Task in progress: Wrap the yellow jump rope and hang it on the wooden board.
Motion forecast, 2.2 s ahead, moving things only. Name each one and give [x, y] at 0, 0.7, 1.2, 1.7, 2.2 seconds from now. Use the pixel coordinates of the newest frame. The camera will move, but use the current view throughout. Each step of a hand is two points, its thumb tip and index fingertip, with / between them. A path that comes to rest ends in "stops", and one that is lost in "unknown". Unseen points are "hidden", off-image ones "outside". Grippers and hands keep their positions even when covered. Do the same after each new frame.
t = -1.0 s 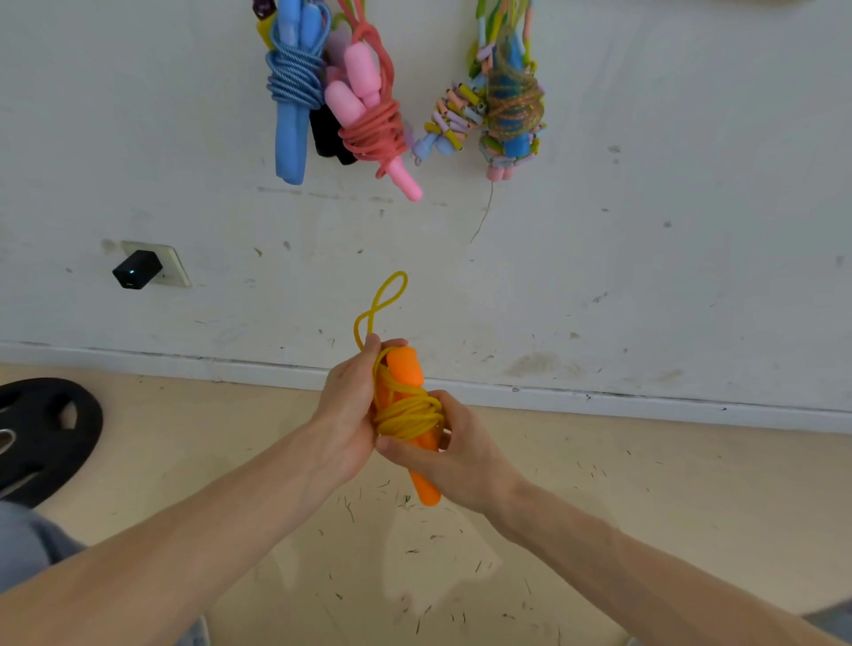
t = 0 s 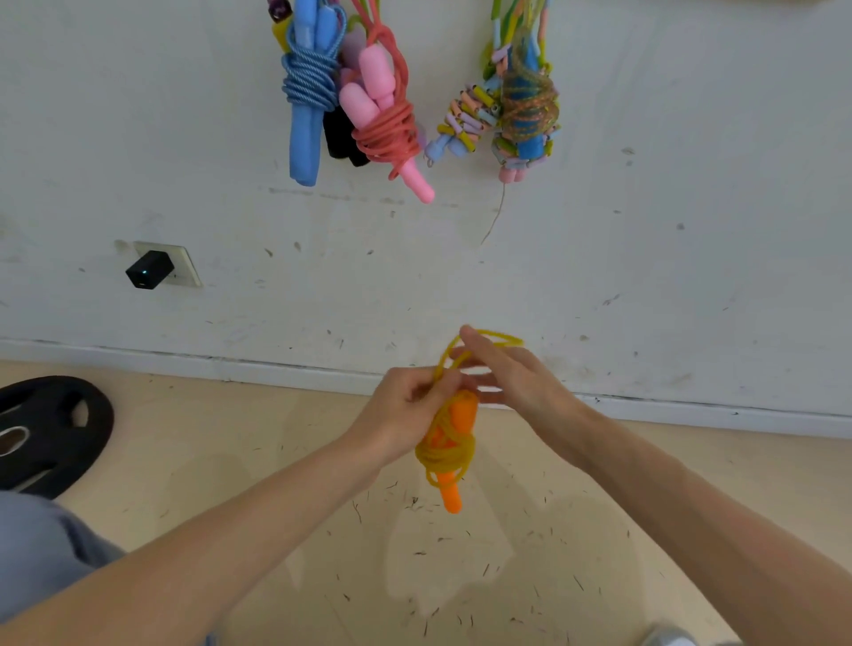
yellow jump rope with orange handles: [447, 446] [443, 449] [501, 309] [485, 133] [487, 161]
left hand: [455, 366]/[475, 382] [477, 407]/[478, 428] [497, 185]/[505, 165] outside outside
right hand: [457, 335]/[445, 356] [500, 301]/[475, 333] [564, 119]/[547, 164] outside outside

